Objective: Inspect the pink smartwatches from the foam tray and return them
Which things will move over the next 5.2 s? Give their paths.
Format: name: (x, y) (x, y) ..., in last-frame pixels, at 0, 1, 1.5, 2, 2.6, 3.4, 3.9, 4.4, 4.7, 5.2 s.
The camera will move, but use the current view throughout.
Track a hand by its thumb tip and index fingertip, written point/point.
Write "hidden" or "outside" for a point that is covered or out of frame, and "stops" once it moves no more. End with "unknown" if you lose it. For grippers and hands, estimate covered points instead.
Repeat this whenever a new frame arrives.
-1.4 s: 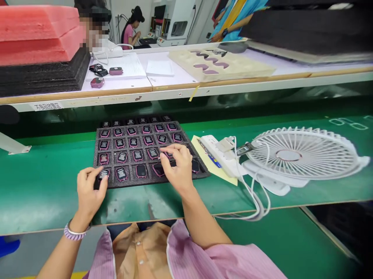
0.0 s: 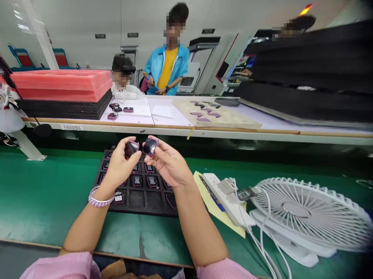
left hand: (139, 154)/(135, 140) (140, 154)/(135, 138) (140, 152)/(134, 137) (139, 152)/(133, 138) (139, 152)/(133, 137) (141, 153)/(135, 139) (142, 153)/(136, 138) (141, 153)/(136, 138) (142, 152)/(135, 138) (139, 143)/(132, 135)
right hand: (153, 149)/(148, 139) (151, 155)/(144, 142) (151, 155)/(145, 142) (149, 155)/(143, 142) (152, 154)/(147, 140) (152, 157)/(145, 141) (153, 157)/(147, 141) (154, 157)/(147, 141) (152, 154)/(145, 141) (161, 142)/(151, 138)

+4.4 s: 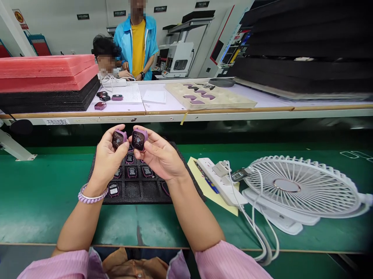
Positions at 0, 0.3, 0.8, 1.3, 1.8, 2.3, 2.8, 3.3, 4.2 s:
pink smartwatch: (119, 139) (119, 139) (123, 135) (128, 138) stops
left hand: (130, 142)/(124, 127) (130, 141)/(123, 127) (126, 131)/(120, 124) (130, 141)/(126, 129) (130, 142)/(126, 130) (133, 141)/(126, 130) (130, 145)/(126, 130) (128, 138)/(128, 132) (132, 142)/(128, 132)
right hand: (141, 145)/(135, 128) (140, 142)/(133, 129) (149, 128)/(140, 125) (143, 141)/(139, 128) (141, 141)/(139, 127) (141, 144)/(139, 128) (142, 146)/(140, 127) (144, 134)/(141, 129) (141, 139)/(139, 128)

